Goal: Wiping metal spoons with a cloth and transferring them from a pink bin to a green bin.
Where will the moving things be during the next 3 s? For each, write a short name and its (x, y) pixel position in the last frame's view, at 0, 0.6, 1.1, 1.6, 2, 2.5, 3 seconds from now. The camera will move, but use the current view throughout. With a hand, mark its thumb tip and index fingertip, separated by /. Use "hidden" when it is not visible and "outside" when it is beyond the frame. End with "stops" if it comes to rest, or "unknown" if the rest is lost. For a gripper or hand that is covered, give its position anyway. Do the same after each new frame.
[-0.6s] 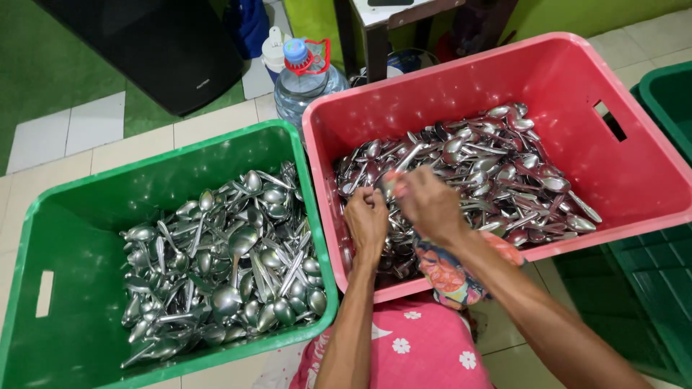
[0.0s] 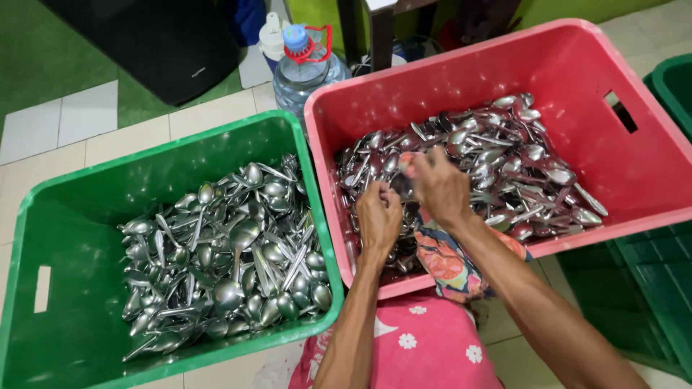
colorful floral cloth: (452, 263) (452, 241) (445, 243) (449, 260) (449, 265) (449, 248) (453, 261)
large metal spoon: (398, 186) (393, 173) (362, 165) (408, 191) (413, 194) (416, 179) (401, 183)
left hand: (389, 195)/(391, 196) (377, 178)/(373, 176) (373, 180)/(390, 186) (400, 198)/(407, 213) (407, 200)/(412, 217) (396, 196)/(409, 205) (392, 186)/(405, 189)
right hand: (418, 172)/(420, 162) (426, 176)/(428, 176) (421, 183)/(419, 182) (417, 178)/(420, 171) (422, 173)/(423, 168) (441, 164)/(447, 155) (414, 178)/(407, 168)

